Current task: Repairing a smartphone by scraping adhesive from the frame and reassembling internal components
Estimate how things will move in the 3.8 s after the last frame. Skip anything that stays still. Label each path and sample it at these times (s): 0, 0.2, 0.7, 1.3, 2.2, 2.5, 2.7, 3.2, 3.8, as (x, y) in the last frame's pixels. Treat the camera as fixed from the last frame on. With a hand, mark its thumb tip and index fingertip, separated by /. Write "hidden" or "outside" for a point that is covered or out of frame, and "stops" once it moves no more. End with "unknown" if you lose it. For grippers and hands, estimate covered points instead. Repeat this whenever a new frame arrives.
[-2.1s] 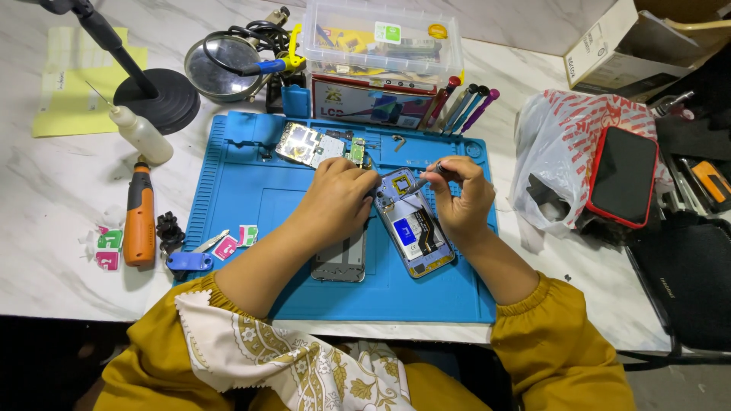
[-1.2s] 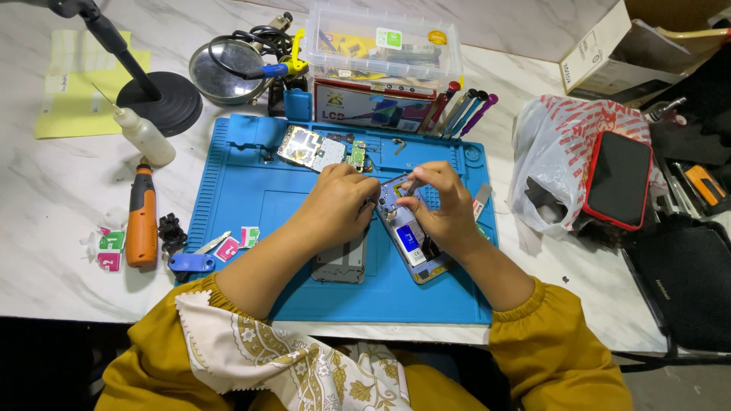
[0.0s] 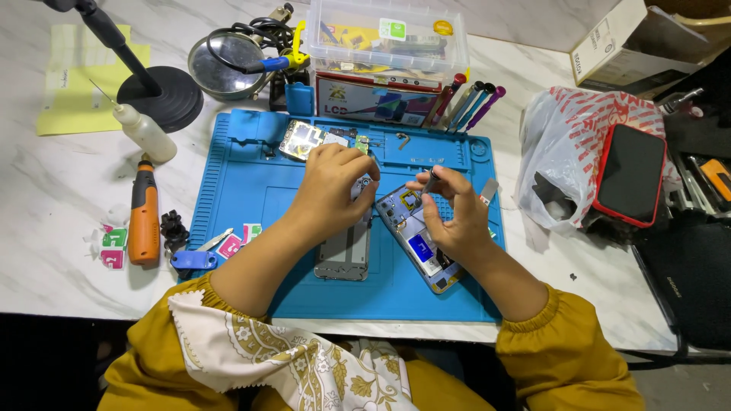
small precision screwdriver: (429, 184) (428, 185) (430, 188) (434, 188) (443, 180) (463, 174) (450, 182) (447, 181) (450, 187)
left hand: (374, 185)/(375, 182) (374, 188)/(377, 186) (376, 192)/(377, 189) (385, 189)/(388, 182) (407, 218)/(407, 211) (407, 207)/(405, 204) (403, 196)/(404, 195) (400, 192)/(408, 194) (402, 191)/(408, 188)
right hand: (422, 194)/(433, 169) (422, 193)/(434, 170) (423, 194)/(438, 173) (423, 192)/(439, 165) (433, 190)/(459, 161) (453, 179)/(488, 153) (443, 186)/(465, 162) (440, 184)/(462, 162) (431, 191)/(460, 172)

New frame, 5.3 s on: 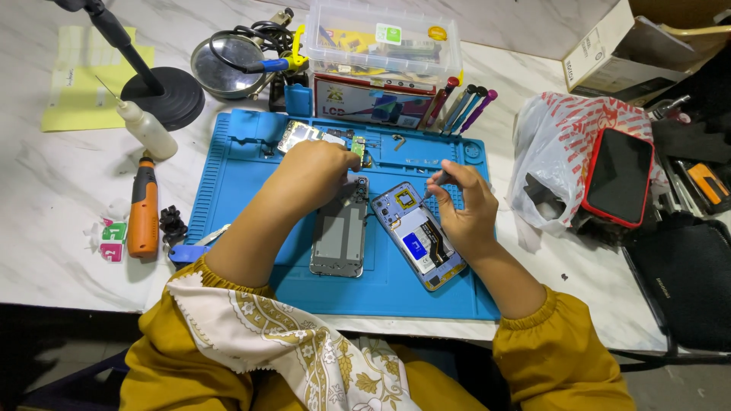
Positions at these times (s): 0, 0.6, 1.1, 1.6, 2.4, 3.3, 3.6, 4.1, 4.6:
left hand: (337, 178)/(352, 171) (400, 197)/(408, 189) (362, 191)/(371, 191) (351, 195)/(359, 201) (394, 190)/(400, 186) (396, 194)/(401, 188) (393, 194)/(399, 189) (385, 191)/(389, 182) (404, 206)/(406, 195)
right hand: (434, 184)/(446, 162) (432, 183)/(449, 159) (435, 181)/(449, 154) (431, 184)/(450, 155) (438, 180)/(454, 154) (444, 177)/(457, 151) (440, 180)/(454, 151) (430, 183)/(449, 154) (435, 181)/(456, 151)

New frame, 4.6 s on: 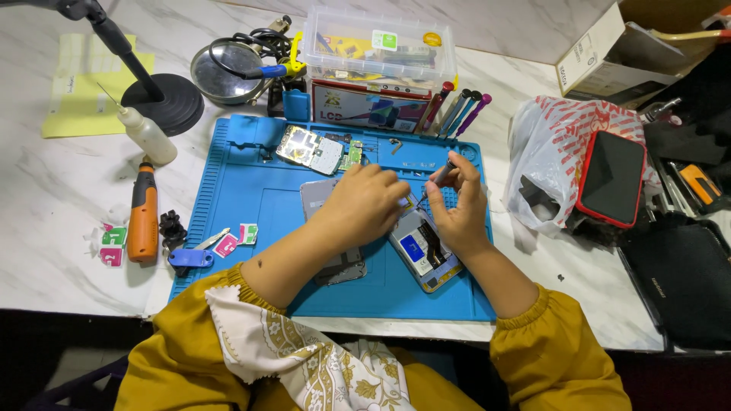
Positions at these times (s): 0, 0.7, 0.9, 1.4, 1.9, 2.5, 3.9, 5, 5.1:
small precision screwdriver: (441, 175) (449, 177) (446, 182) (447, 182) (449, 187) (434, 175) (443, 180) (411, 204) (410, 204)
left hand: (402, 208)/(404, 197) (419, 302)/(421, 315) (432, 330)/(423, 322) (435, 325)/(434, 309) (424, 321)/(421, 319) (393, 168)/(391, 168) (408, 215)/(407, 208) (329, 217)/(336, 209) (338, 208)/(344, 202)
right hand: (432, 183)/(452, 153) (434, 185)/(464, 157) (433, 191)/(461, 162) (435, 189)/(465, 162) (434, 197)/(463, 170) (420, 174)/(432, 153) (430, 188)/(467, 156) (399, 215)/(422, 185) (397, 216)/(420, 185)

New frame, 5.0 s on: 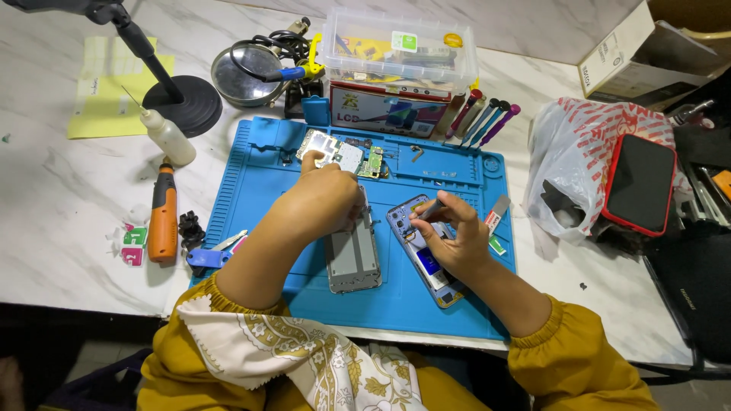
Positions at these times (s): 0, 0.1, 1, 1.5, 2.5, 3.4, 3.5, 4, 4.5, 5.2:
small precision screwdriver: (429, 211) (428, 211) (422, 213) (425, 214) (426, 211) (433, 206) (441, 203) (447, 182) (443, 181) (434, 185)
left hand: (345, 222)/(352, 214) (354, 213)/(360, 207) (372, 200)/(378, 190) (367, 192)/(373, 184) (371, 201)/(376, 194) (394, 237)/(392, 230) (397, 236)/(395, 232) (402, 227)/(400, 226) (399, 226)/(403, 222) outside
right hand: (417, 222)/(442, 192) (415, 223)/(439, 192) (410, 226)/(428, 194) (409, 223)/(425, 192) (415, 222)/(439, 199) (420, 218)/(450, 184) (428, 213)/(462, 181) (438, 190)/(469, 161) (431, 191)/(459, 163) (424, 194)/(440, 164)

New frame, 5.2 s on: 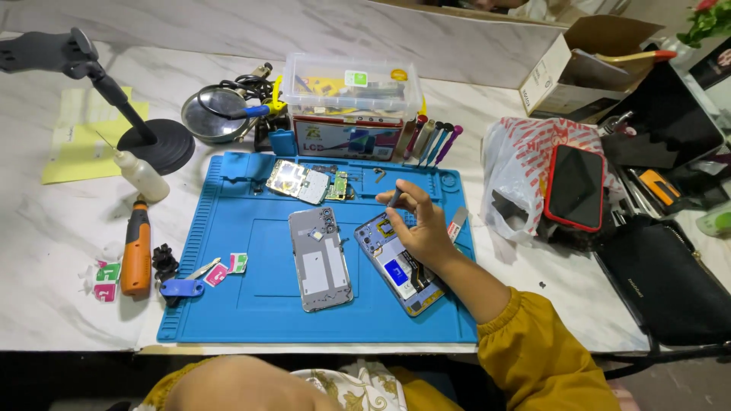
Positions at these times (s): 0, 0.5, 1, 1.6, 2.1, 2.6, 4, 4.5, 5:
small precision screwdriver: (395, 200) (403, 189) (397, 181) (394, 191) (401, 191) (401, 194) (398, 194) stops
right hand: (387, 209)/(398, 180) (392, 197)/(412, 170) (389, 196)/(400, 165) (387, 201)/(401, 176) (390, 203)/(403, 176) (393, 199)/(402, 174) (404, 195)/(400, 178) (398, 199)/(400, 183) (394, 203)/(396, 187)

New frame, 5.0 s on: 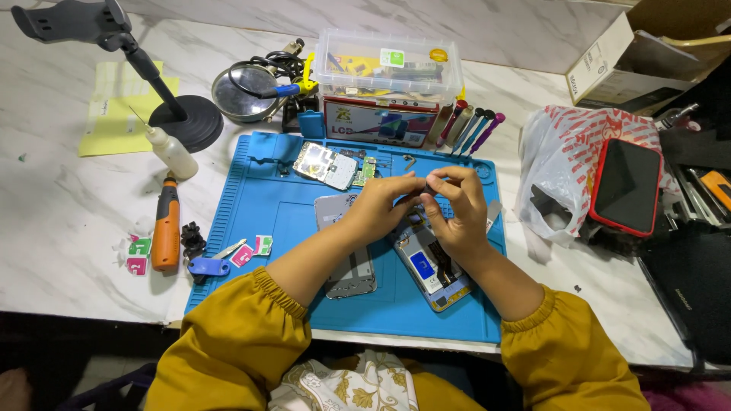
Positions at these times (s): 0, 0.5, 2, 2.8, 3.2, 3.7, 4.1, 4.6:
small precision screwdriver: (427, 190) (428, 188) (431, 182) (435, 177) stops
left hand: (425, 197)/(432, 189) (424, 195)/(431, 190) (387, 178)/(390, 171) (387, 192)/(393, 183) (384, 193)/(390, 185) (403, 209)/(406, 204) stops
right hand: (424, 195)/(428, 178) (426, 193)/(429, 176) (428, 185)/(442, 156) (428, 188)/(448, 154) (424, 191)/(445, 154) (431, 187)/(454, 151) (427, 189)/(449, 153) (428, 190)/(449, 153)

